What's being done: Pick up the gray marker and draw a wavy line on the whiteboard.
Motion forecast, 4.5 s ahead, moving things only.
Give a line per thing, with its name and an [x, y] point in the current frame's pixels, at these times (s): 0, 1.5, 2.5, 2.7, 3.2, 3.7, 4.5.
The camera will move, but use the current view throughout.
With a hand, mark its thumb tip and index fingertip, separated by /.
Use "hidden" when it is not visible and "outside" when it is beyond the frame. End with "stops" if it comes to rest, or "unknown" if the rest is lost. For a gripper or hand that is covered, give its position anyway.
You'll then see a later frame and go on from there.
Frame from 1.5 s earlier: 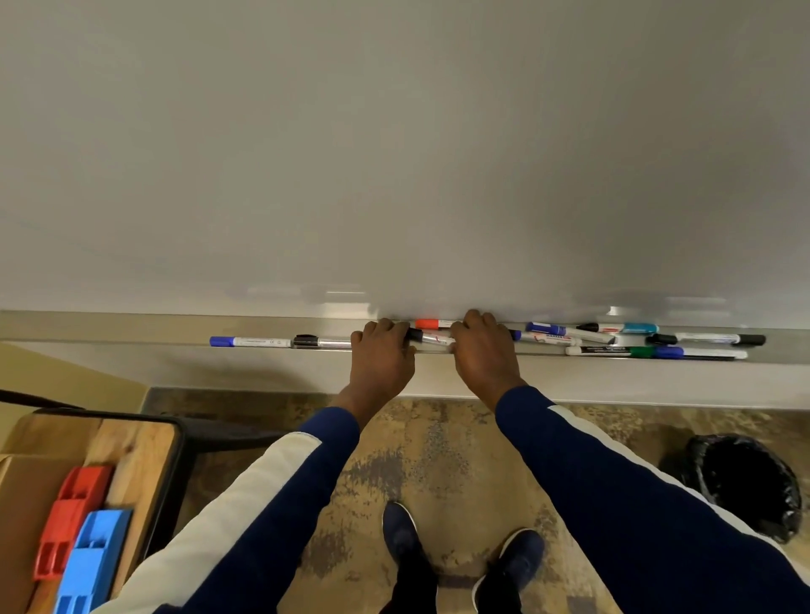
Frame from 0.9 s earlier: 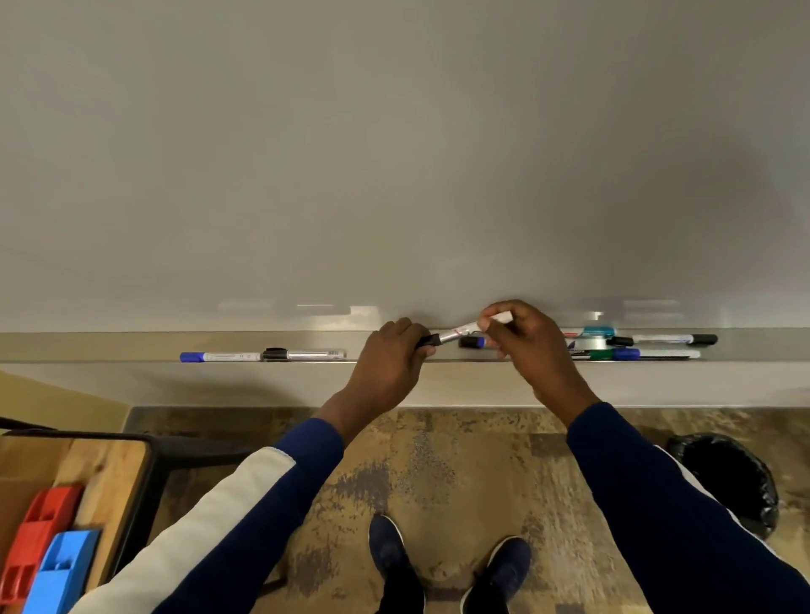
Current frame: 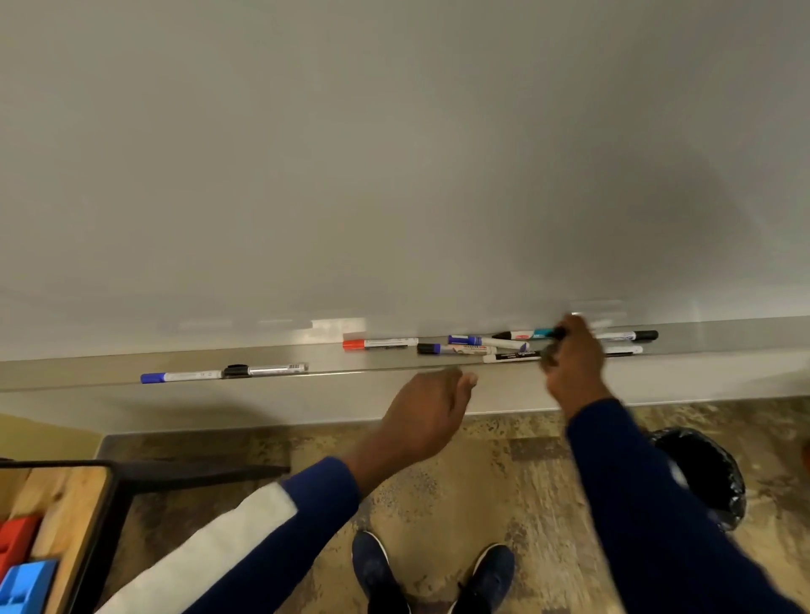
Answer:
gray marker with white barrel: [568, 329] [564, 294] hidden hidden hidden hidden hidden
left hand: [467, 371]/[459, 400] [464, 277]/[455, 260] unknown
right hand: [559, 316]/[559, 328] [540, 269]/[523, 267] unknown

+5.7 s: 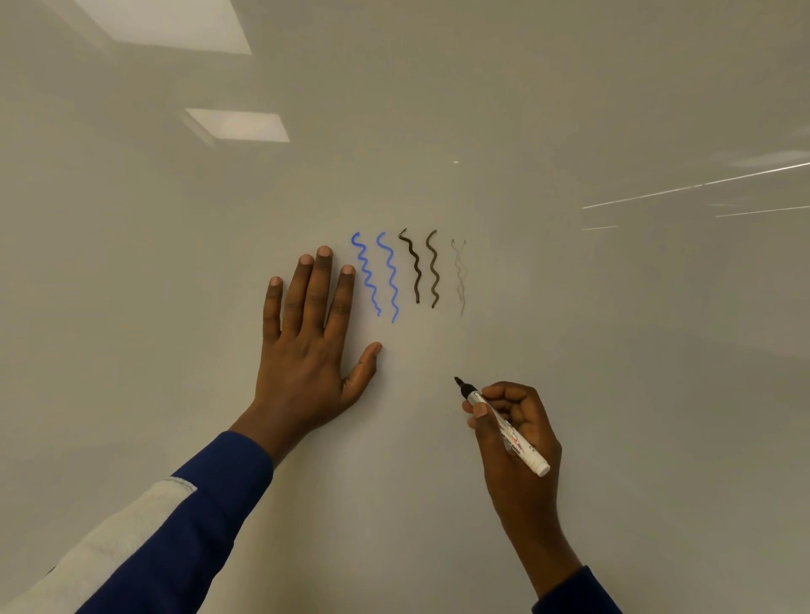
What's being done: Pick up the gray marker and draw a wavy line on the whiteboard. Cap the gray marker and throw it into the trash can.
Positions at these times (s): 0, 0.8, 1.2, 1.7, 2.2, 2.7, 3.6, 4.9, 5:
gray marker with white barrel: [505, 428] [487, 565] outside outside outside outside outside outside outside
left hand: [368, 335]/[337, 265] [377, 562]/[349, 486] outside/[350, 603] outside outside outside outside outside outside
right hand: [486, 399]/[489, 391] [460, 545]/[458, 536] outside outside outside outside outside outside outside

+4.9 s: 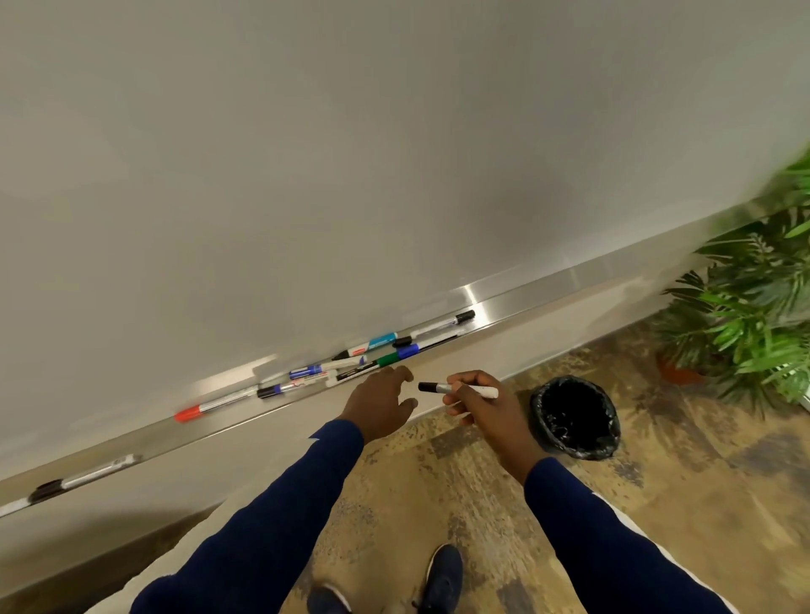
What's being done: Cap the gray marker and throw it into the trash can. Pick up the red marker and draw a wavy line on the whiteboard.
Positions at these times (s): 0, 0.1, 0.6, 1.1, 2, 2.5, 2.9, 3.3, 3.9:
gray marker with white barrel: [462, 390] [479, 390] [564, 414] [640, 420] [585, 421] [575, 402] hidden hidden hidden
black marker cap: [428, 386] [446, 385] [536, 399] [616, 403] hidden hidden hidden hidden hidden
left hand: [418, 396]/[413, 374] [430, 400]/[424, 377] [493, 392]/[493, 374] [582, 394]/[579, 380] [545, 409]/[543, 399] [549, 413]/[549, 403] [532, 404]/[530, 391] [453, 408]/[454, 386] [308, 436]/[299, 410]
right hand: [458, 382]/[450, 382] [474, 382]/[467, 383] [564, 407]/[554, 408] [632, 414]/[626, 410] [577, 422]/[586, 415] [576, 420]/[592, 416] [559, 408]/[574, 395] [481, 417]/[490, 400] [339, 414]/[340, 396]

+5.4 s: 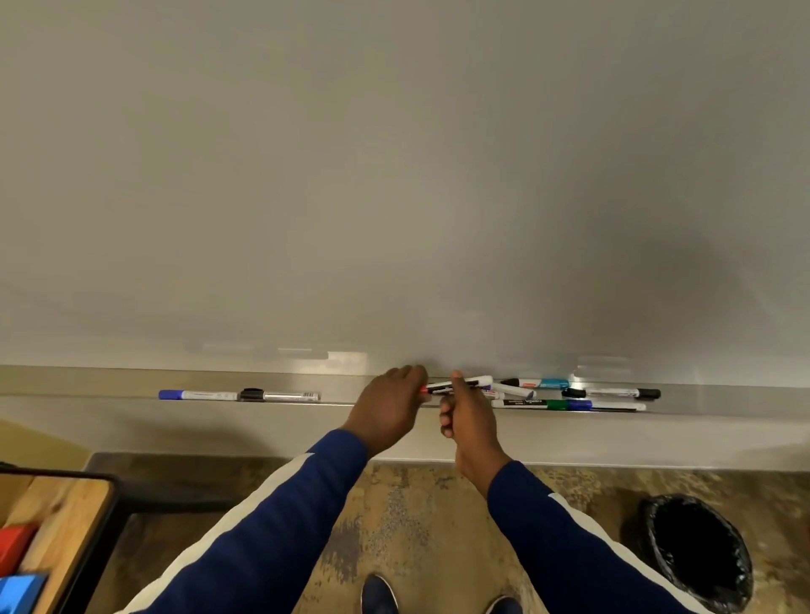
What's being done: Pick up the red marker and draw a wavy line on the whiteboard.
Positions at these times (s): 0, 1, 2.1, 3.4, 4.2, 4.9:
red marker with white barrel: [457, 385] [653, 367] [562, 354] hidden outside outside
red marker cap: [424, 390] [439, 405] [420, 392] hidden hidden hidden
left hand: [425, 388]/[418, 389] [451, 405]/[430, 411] [420, 384]/[413, 374] outside outside outside
right hand: [455, 375]/[444, 394] [645, 352]/[641, 371] [555, 344]/[539, 344] unknown

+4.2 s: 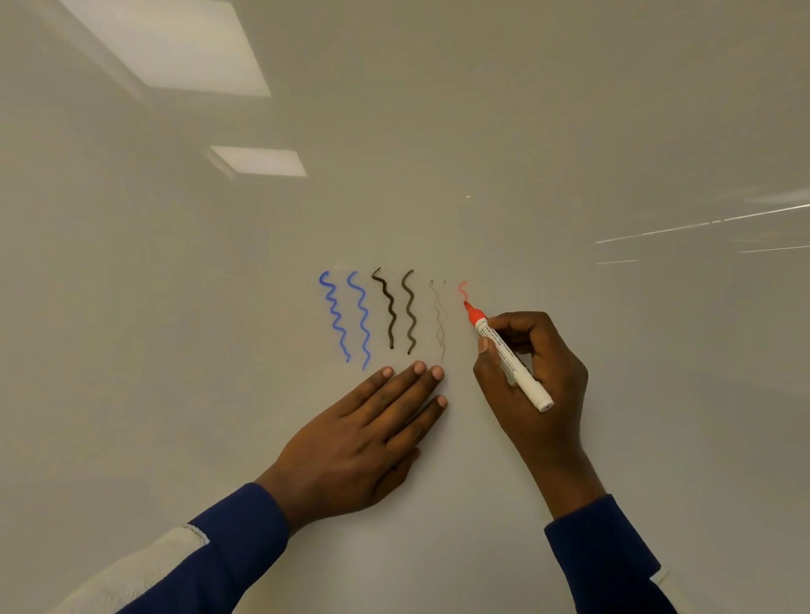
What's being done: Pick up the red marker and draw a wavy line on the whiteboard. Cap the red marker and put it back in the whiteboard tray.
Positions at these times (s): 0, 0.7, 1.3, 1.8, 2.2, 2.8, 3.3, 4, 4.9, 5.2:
red marker with white barrel: [510, 358] [539, 351] [534, 396] [533, 465] [510, 588] outside outside outside outside outside
left hand: [411, 438]/[433, 386] [412, 439]/[434, 387] [412, 439]/[434, 386] [413, 439]/[435, 386] [399, 481]/[420, 425] outside outside outside outside outside
right hand: [482, 343]/[496, 327] [513, 336]/[523, 316] [507, 378]/[519, 362] [509, 445]/[521, 429] [478, 554]/[484, 537] outside outside outside outside outside

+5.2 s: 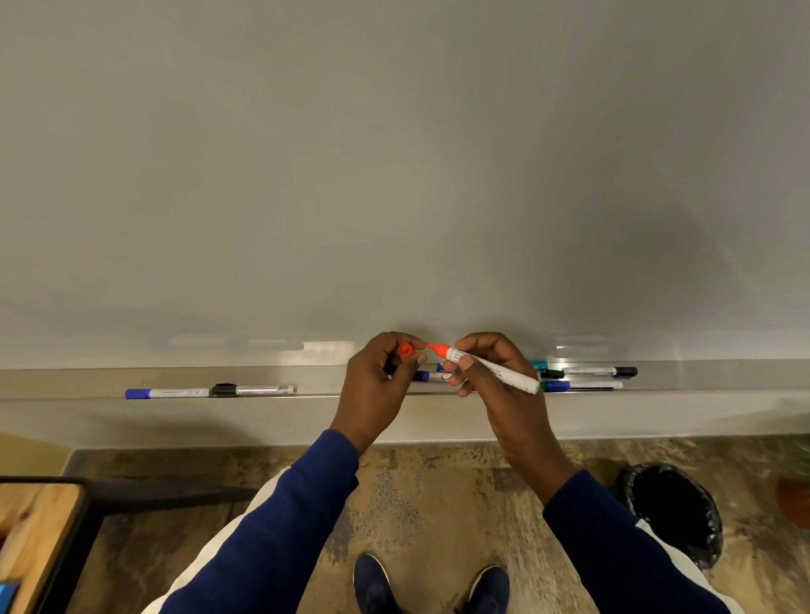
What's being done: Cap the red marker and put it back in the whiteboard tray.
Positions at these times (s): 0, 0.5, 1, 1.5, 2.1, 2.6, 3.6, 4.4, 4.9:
red marker with white barrel: [487, 368] [482, 371] [478, 378] [460, 378] [390, 377] [343, 381] [324, 390] [287, 390] [282, 391]
red marker cap: [406, 351] [424, 354] [445, 352] [430, 352] [350, 369] [303, 378] [299, 390] [264, 390] [254, 391]
white marker with blue cap: [167, 392] [167, 392] [167, 392] [167, 392] [167, 392] [167, 392] [167, 392] [127, 393] [121, 392]
silver marker with black cap: [253, 390] [253, 390] [253, 390] [253, 390] [253, 390] [253, 390] [254, 392] [225, 393] [215, 391]
left hand: [418, 355]/[420, 349] [423, 356]/[433, 339] [490, 398]/[456, 336] [496, 406]/[446, 325] [423, 387]/[374, 354] [323, 393]/[302, 369] [288, 411]/[261, 369] [247, 425]/[224, 378] [247, 420]/[216, 372]
right hand: [462, 355]/[459, 348] [454, 362]/[453, 352] [456, 370]/[457, 358] [440, 375]/[441, 366] [412, 395]/[411, 374] [369, 386]/[366, 377] [335, 412]/[335, 377] [299, 428]/[298, 379] [302, 426]/[300, 376]

